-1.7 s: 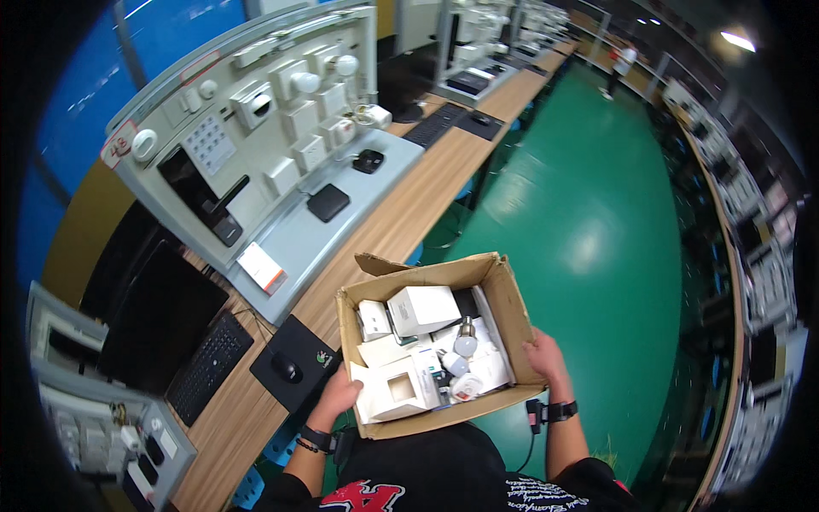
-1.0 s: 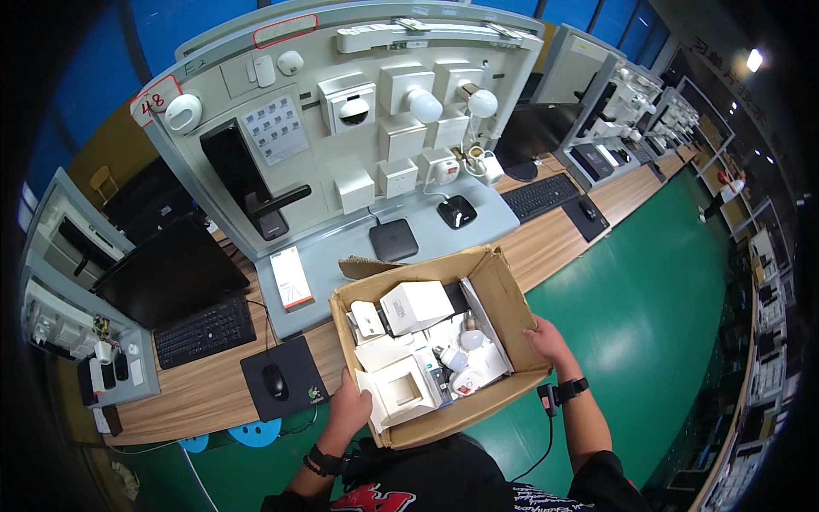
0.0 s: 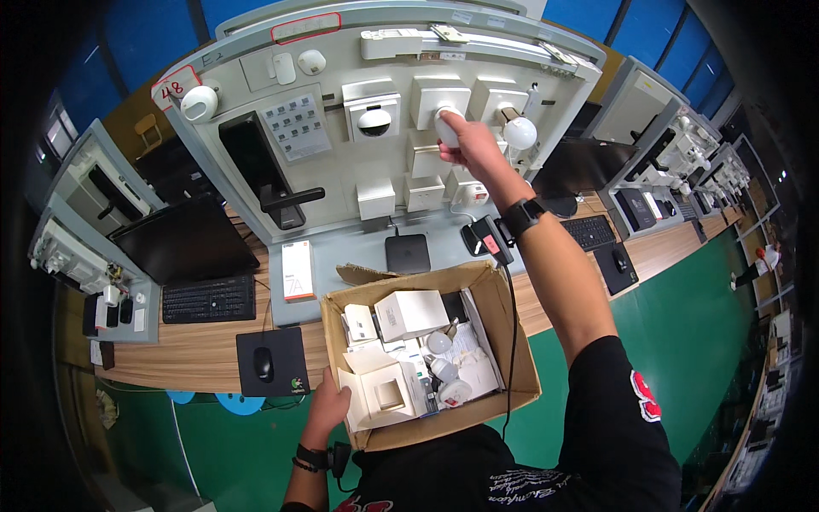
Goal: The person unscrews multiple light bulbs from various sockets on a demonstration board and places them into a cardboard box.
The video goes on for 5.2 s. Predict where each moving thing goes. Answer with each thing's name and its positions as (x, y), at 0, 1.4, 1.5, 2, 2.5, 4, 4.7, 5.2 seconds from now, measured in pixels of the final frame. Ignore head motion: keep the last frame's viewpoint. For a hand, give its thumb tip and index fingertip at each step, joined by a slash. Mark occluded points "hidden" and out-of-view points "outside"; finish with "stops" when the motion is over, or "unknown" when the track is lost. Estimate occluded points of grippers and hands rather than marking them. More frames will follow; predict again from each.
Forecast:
open cardboard box: (429, 356) (429, 357) (426, 358) (426, 360) (422, 360) (473, 342) (482, 340) (482, 342)
white light bulb: (448, 127) (454, 117) (447, 117) (460, 125) (478, 246) (511, 333) (521, 331) (519, 331)
left hand: (347, 387)/(337, 368) (349, 385)/(338, 362) (348, 386)/(338, 364) (349, 385)/(339, 365) (348, 386)/(338, 364) (391, 377)/(379, 358) (403, 376)/(392, 356) (404, 377)/(390, 356)
right hand: (445, 113)/(444, 129) (442, 123)/(463, 115) (441, 130)/(463, 109) (486, 101)/(454, 107) (471, 264)/(490, 240) (494, 127)/(513, 117) (511, 111)/(498, 124) (522, 116)/(492, 126)

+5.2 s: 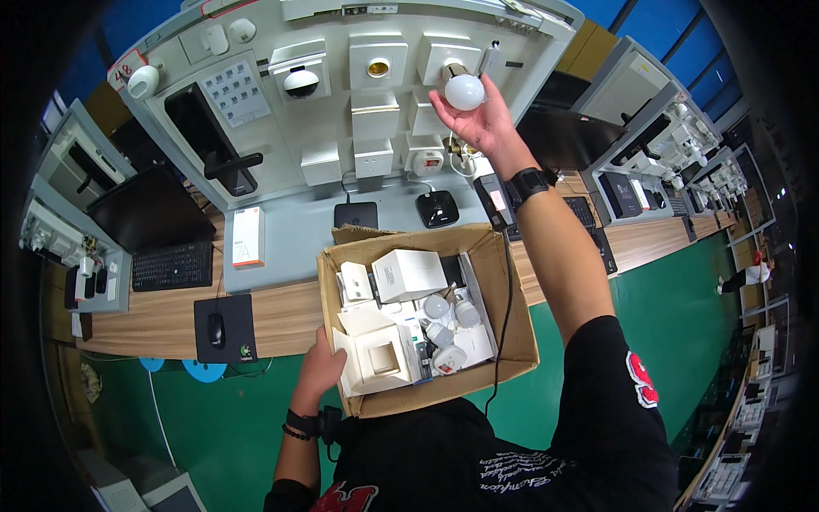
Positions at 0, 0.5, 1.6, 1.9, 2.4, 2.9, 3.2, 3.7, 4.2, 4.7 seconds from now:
open cardboard box: (426, 320) (427, 319) (429, 317) (427, 318) (426, 318) (421, 321) (415, 322) (408, 326) (407, 325) (414, 327)
light bulb with metallic neck: (463, 90) (459, 78) (468, 92) (460, 94) (472, 294) hidden hidden hidden hidden hidden
round white smart plug: (429, 161) (429, 161) (429, 161) (429, 161) (429, 161) (429, 161) (429, 161) (422, 160) (425, 162) (432, 192)
right hand: (481, 76)/(447, 86) (436, 83)/(470, 81) (486, 75)/(476, 89) (459, 80)/(468, 82) (467, 295)/(487, 272) (455, 277)/(464, 274) (451, 144)/(437, 163) (435, 148)/(425, 161) (438, 145)/(425, 159) (443, 175)/(432, 187)

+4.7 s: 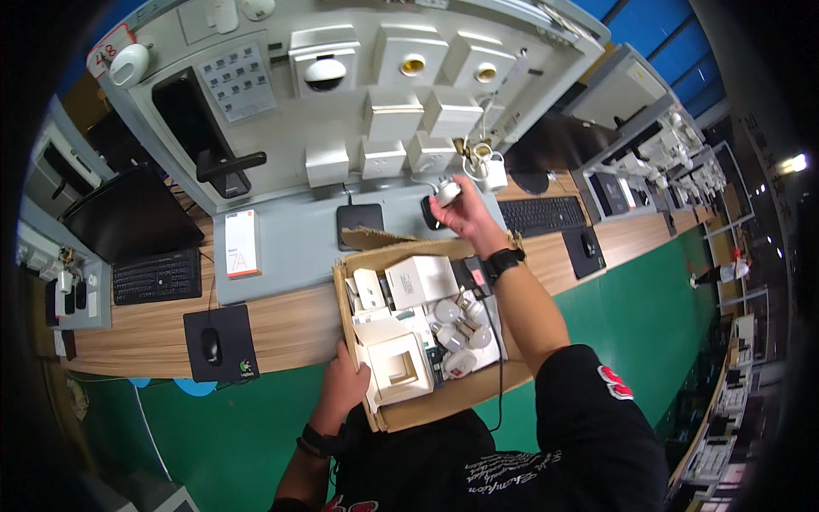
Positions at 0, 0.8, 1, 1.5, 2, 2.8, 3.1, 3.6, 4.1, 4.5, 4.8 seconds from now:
open cardboard box: (431, 332) (445, 330) (473, 341) (544, 357) (556, 375) (594, 346) (614, 329) (652, 290) (651, 255) (651, 244) (650, 242)
round white smart plug: (448, 193) (468, 342) (490, 366) (559, 381) (552, 390) (592, 351) (617, 334) (665, 300) (668, 263) (666, 250) (664, 247)
left hand: (364, 364)/(345, 341) (366, 378)/(360, 350) (401, 389)/(392, 360) (501, 373)/(497, 345) (539, 350)/(541, 331) (580, 315)/(582, 305) (605, 301)/(605, 289) (632, 280)/(630, 267) (638, 258)/(630, 247) (640, 250)/(630, 240) (642, 251)/(632, 241)
right hand: (455, 176)/(443, 187) (457, 345)/(461, 337) (480, 352)/(478, 343) (575, 381)/(575, 370) (550, 430)/(553, 425) (589, 402)/(592, 396) (609, 382)/(611, 379) (664, 327)/(665, 321) (668, 274)/(667, 269) (668, 261)/(667, 257) (669, 257)/(667, 251)

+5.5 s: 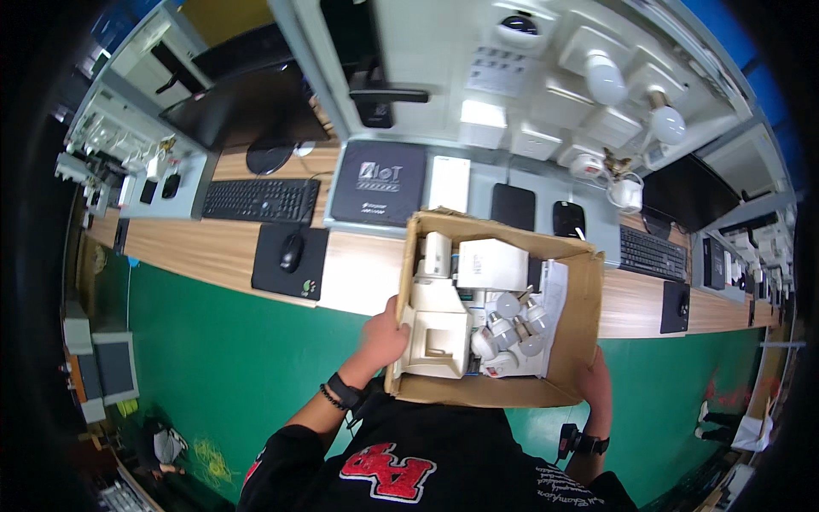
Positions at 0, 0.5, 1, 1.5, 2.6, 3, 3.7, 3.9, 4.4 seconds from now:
right hand: (583, 360)/(589, 343) (605, 117)/(580, 119) (598, 59)/(573, 67) (584, 59)/(578, 77) (590, 57)/(580, 70) (590, 65)/(586, 80) (577, 68)/(604, 66) (612, 68)/(587, 77) (570, 77)/(590, 92)

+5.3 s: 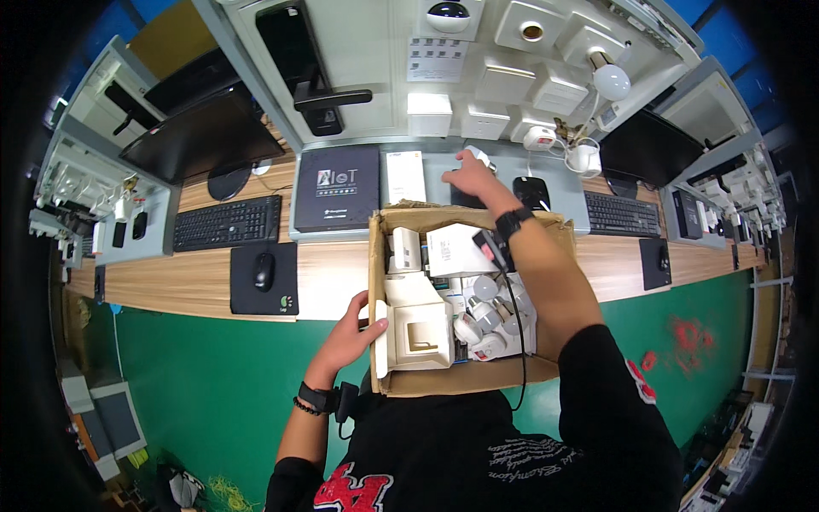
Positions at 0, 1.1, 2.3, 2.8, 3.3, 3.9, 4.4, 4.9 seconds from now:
open cardboard box: (468, 301) (470, 303) (471, 304) (493, 298) (525, 295) stops
round white smart plug: (467, 329) (466, 324) (469, 329) (489, 330) (519, 325) stops
white light bulb: (479, 159) (493, 165) (515, 236) (535, 295) (562, 294) stops
light bulb with metallic neck: (609, 79) (609, 79) (609, 79) (609, 79) (587, 69) (581, 58) (592, 55) (584, 63)
left hand: (385, 320)/(372, 294) (381, 334)/(368, 308) (383, 330)/(372, 305) (405, 323)/(402, 292) (440, 318)/(433, 289) (446, 315)/(439, 286) (451, 313)/(443, 282) (453, 312)/(443, 287)
right hand: (446, 173)/(464, 151) (496, 183)/(493, 153) (514, 228)/(524, 228) (565, 240)/(568, 248) (588, 46)/(567, 55) (556, 61)/(581, 54) (560, 64)/(576, 69) (586, 42)/(570, 53)

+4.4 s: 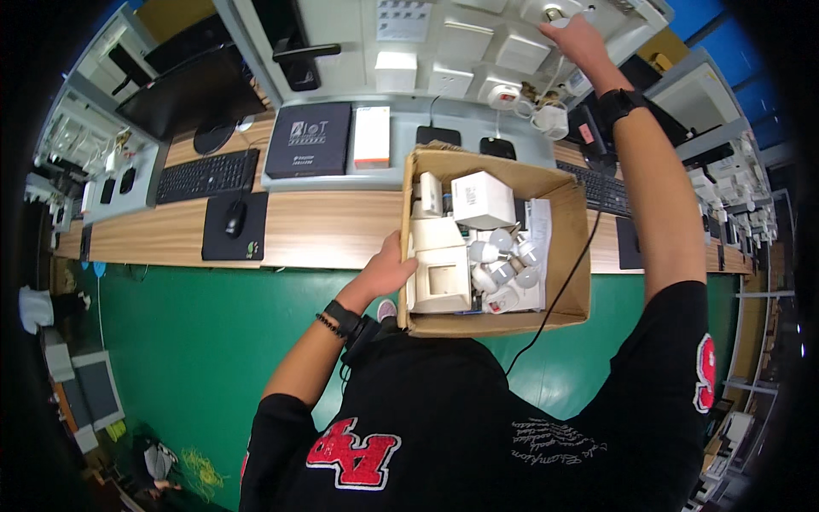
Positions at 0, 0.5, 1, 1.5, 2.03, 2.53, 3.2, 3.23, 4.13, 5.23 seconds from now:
open cardboard box: (495, 243) (490, 244) (495, 253) (494, 251) (495, 252) (490, 253) (486, 252) (486, 252) (477, 251) (487, 255)
light bulb with metallic neck: (562, 22) (554, 30) (558, 31) (554, 25) (560, 34) (560, 40) (528, 251) (529, 249) hidden hidden
round white smart plug: (504, 96) (504, 96) (504, 96) (504, 96) (504, 96) (504, 96) (504, 96) (504, 96) (491, 102) (517, 259)
left hand: (410, 259)/(406, 230) (412, 259)/(406, 235) (411, 261)/(406, 234) (412, 261)/(404, 232) (412, 261)/(406, 234) (410, 262)/(403, 235) (407, 268)/(398, 236) (407, 267)/(398, 236) (409, 269)/(397, 237) (401, 280)/(401, 240)
right hand: (531, 31)/(551, 38) (561, 13)/(546, 23) (541, 15)/(556, 25) (537, 38)/(558, 23) (562, 17)/(551, 25) (551, 62)/(562, 33) (520, 263)/(534, 252) (521, 260)/(536, 249) (501, 83)/(489, 94) (515, 270)/(522, 255)

